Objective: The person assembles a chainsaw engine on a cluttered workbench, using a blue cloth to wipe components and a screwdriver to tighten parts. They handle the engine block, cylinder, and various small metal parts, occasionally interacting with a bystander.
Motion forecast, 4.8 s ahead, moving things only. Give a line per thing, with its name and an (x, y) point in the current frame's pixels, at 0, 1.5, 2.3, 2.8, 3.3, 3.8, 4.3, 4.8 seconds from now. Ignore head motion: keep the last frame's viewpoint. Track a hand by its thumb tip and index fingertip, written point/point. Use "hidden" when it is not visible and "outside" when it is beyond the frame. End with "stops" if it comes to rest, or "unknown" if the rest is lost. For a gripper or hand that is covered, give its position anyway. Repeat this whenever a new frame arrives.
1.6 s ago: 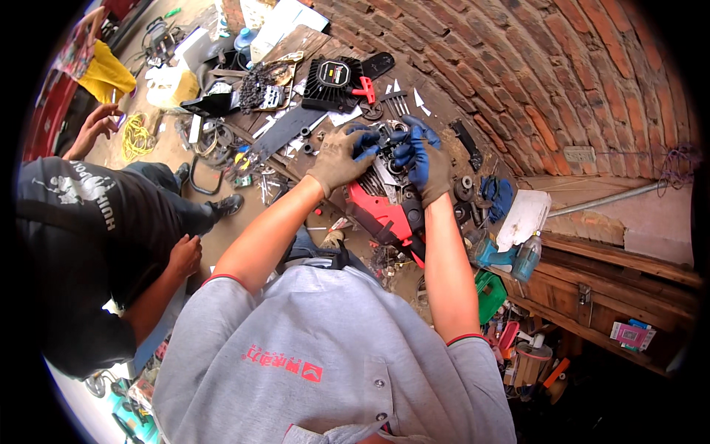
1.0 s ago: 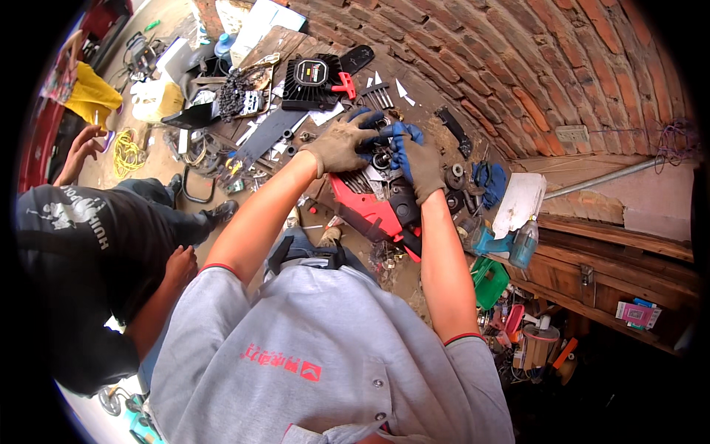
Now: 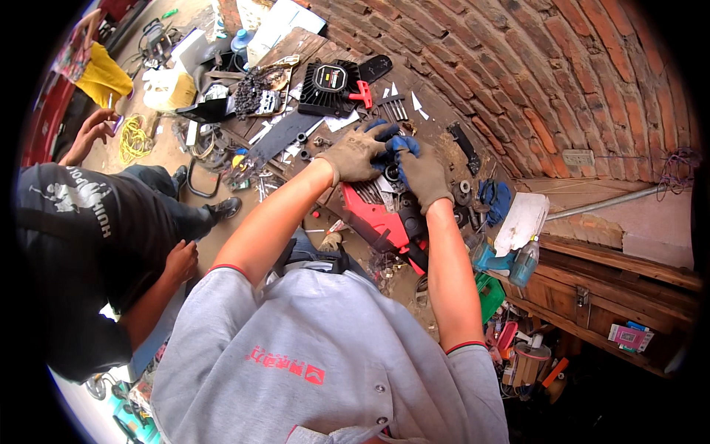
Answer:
left hand: (379, 166)/(399, 147) (381, 171)/(395, 151) (384, 168)/(398, 144) (380, 168)/(394, 146) (373, 168)/(388, 142) stops
right hand: (395, 143)/(402, 142) (409, 144)/(401, 141) (400, 162)/(392, 142) (406, 130)/(398, 131) (394, 135)/(388, 129) (386, 134)/(379, 131) (375, 139)/(381, 132) (381, 133)/(377, 135)

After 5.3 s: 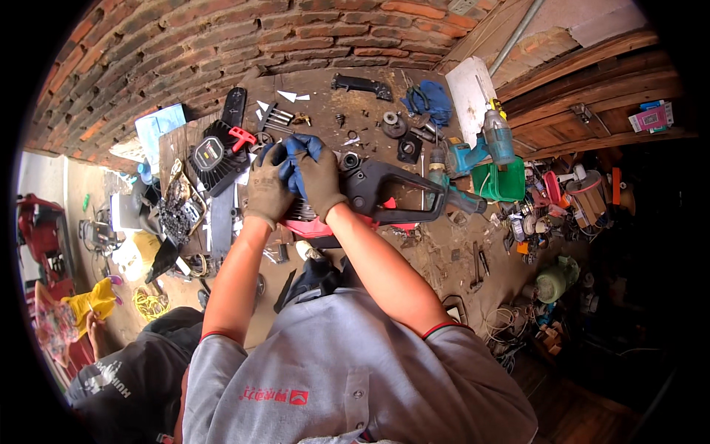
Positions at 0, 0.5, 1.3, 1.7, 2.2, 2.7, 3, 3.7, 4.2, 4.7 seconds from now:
left hand: (296, 177)/(292, 153) (292, 177)/(288, 155) (284, 179)/(279, 156) (292, 181)/(293, 161) (339, 109)/(339, 103) (363, 126)/(355, 121) (318, 108)/(322, 97) (320, 187)/(314, 158) (314, 176)/(311, 164) (310, 180)/(309, 157)
right hand: (289, 144)/(286, 147) (279, 162)/(277, 151) (273, 162)/(272, 157) (273, 150)/(269, 159) (459, 111)/(444, 109) (416, 147)/(406, 148) (414, 146)/(410, 140) (447, 164)/(441, 157) (446, 202)/(443, 194) (456, 200)/(455, 194)

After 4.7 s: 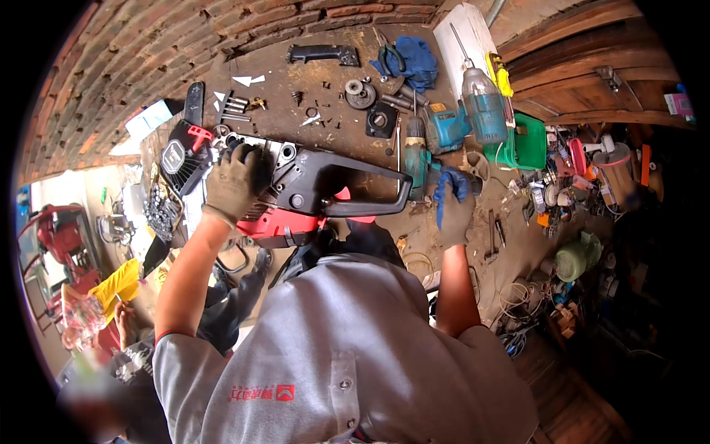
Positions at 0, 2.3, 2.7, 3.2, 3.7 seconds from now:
thin metal screwdriver: (398, 147) (288, 124) (279, 142) (287, 145) (289, 157)
left hand: (262, 174)/(258, 149) (249, 179)/(212, 166) (252, 180)/(213, 169) stops
right hand: (442, 180)/(442, 172) (298, 118)/(299, 107) (283, 123)/(287, 122) (289, 127)/(293, 119) (297, 134)/(288, 124)

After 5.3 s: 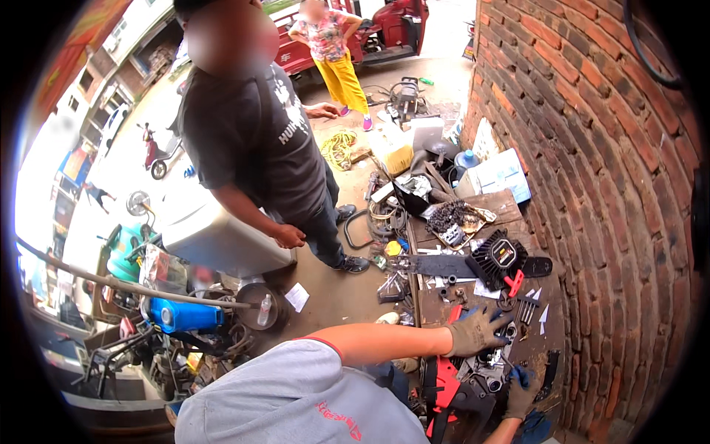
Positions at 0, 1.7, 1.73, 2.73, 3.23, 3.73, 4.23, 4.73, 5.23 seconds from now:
red and black chainsaw body: (468, 388) (475, 377) stops
right hand: (513, 375)/(516, 371) (519, 371)/(524, 371) (518, 372)/(523, 371) (539, 367)/(534, 367) (524, 364)/(525, 361) (501, 360)/(511, 343) (503, 348)/(517, 331) (503, 343)/(509, 334) (502, 344)/(511, 329)

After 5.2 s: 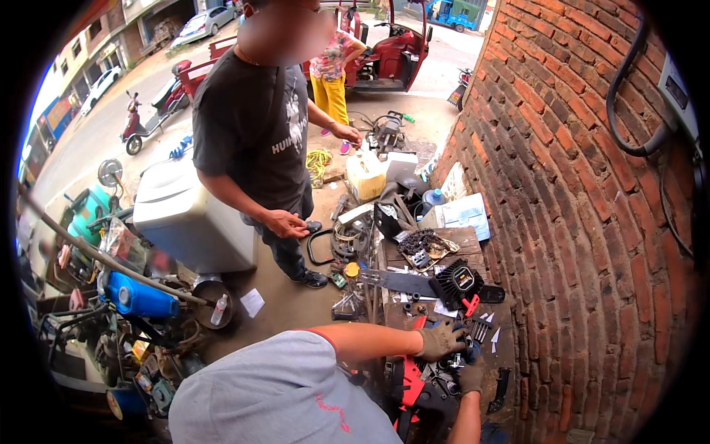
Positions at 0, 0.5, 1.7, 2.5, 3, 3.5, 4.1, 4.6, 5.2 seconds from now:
right hand: (457, 359)/(466, 346) (489, 373)/(496, 374) (446, 401)/(454, 402) (465, 359)/(467, 358) stops

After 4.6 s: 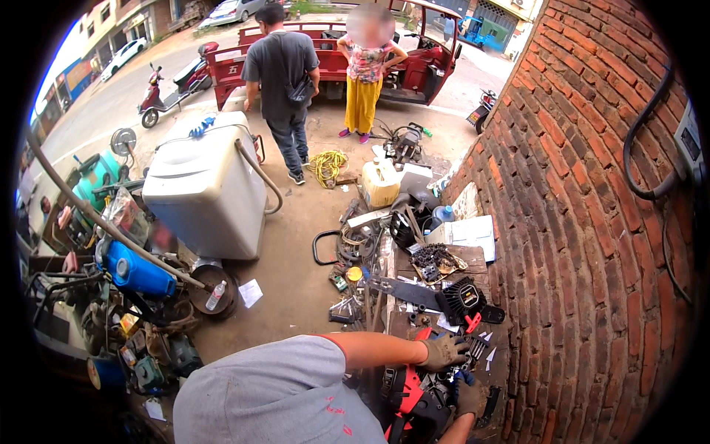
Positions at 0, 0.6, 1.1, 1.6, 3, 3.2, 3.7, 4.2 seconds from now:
red and black chainsaw body: (432, 396) (432, 396) (432, 389) (433, 390) (425, 388) (421, 388) (416, 393) (415, 387)
right hand: (458, 375)/(461, 373) (458, 374)/(459, 372) (461, 373)/(464, 370) (460, 374)/(458, 374) (472, 277)/(456, 265) (468, 229)/(443, 215) (522, 396)/(517, 371) outside

